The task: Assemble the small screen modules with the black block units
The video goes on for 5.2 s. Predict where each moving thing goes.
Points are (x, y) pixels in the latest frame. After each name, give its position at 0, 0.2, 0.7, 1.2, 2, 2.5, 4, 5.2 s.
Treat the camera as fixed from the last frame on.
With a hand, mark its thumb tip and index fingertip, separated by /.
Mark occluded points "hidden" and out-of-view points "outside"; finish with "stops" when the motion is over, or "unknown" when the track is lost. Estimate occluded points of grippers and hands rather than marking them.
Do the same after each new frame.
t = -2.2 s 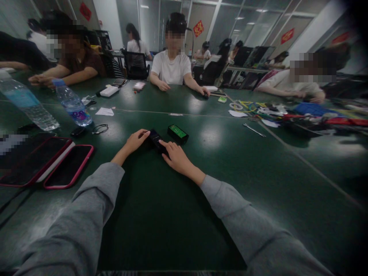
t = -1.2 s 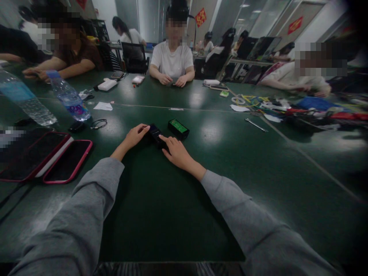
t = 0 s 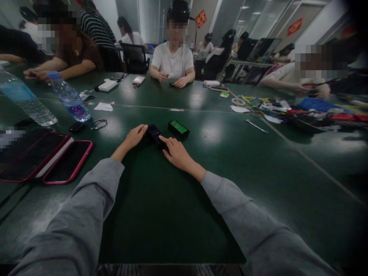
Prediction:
black block housing: (179, 130) (179, 130) (179, 130) (179, 130) (179, 130) (179, 130) (189, 128) (181, 129)
right hand: (165, 150)/(160, 136) (165, 150)/(160, 136) (165, 150)/(160, 136) (165, 150)/(160, 136) (165, 150)/(160, 136) (167, 149)/(160, 136) (194, 134)/(195, 124) (164, 149)/(162, 136)

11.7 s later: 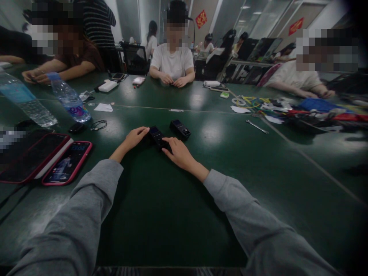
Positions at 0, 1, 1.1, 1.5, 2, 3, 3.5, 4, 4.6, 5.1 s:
black block housing: (158, 137) (156, 138) (156, 137) (156, 138) (156, 139) (151, 137) (144, 123) (135, 132) (133, 128) (133, 128)
black block housing: (180, 130) (177, 129) (178, 122) (192, 129) (194, 130) (194, 130) (194, 130) (194, 130) (194, 130) (189, 128)
left hand: (148, 129)/(150, 131) (147, 128)/(150, 131) (147, 129)/(150, 131) (147, 128)/(150, 131) (150, 131)/(150, 130) (158, 143)/(152, 128) (152, 140)/(153, 126) (142, 137)/(144, 132) (156, 146)/(158, 138) (156, 134)/(159, 129)
right hand: (164, 148)/(162, 139) (181, 137)/(182, 128) (184, 136)/(184, 125) (196, 133)/(198, 128) (159, 156)/(157, 142) (172, 147)/(166, 138) (183, 143)/(178, 134) (176, 148)/(174, 137) (174, 150)/(172, 141) (183, 139)/(183, 127)

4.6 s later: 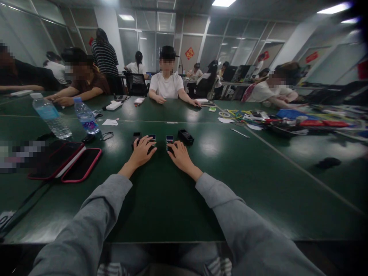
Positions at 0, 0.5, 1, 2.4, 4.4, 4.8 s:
black block housing: (136, 139) (136, 139) (147, 140) (143, 140) stops
black block housing: (186, 137) (182, 136) (183, 140) (181, 139) (291, 166) (291, 166)
left hand: (155, 150)/(157, 144) (155, 140)/(157, 136) (150, 139)/(153, 136) unknown
right hand: (169, 152)/(167, 145) (176, 143)/(176, 134) (183, 144)/(185, 136) (187, 138)/(187, 137) (236, 148)/(242, 140) (170, 147)/(169, 141)

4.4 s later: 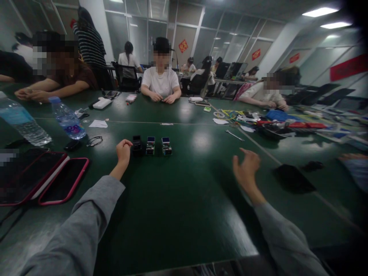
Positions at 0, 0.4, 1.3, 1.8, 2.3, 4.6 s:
small screen module with green circuit board: (166, 146) (167, 145) (170, 146) (173, 146) (172, 145) (286, 173)
right hand: (236, 157)/(241, 148) (167, 155)/(165, 148) (171, 152)/(172, 146) (179, 147)/(178, 145) (178, 146)/(177, 143) (286, 170)/(289, 169)

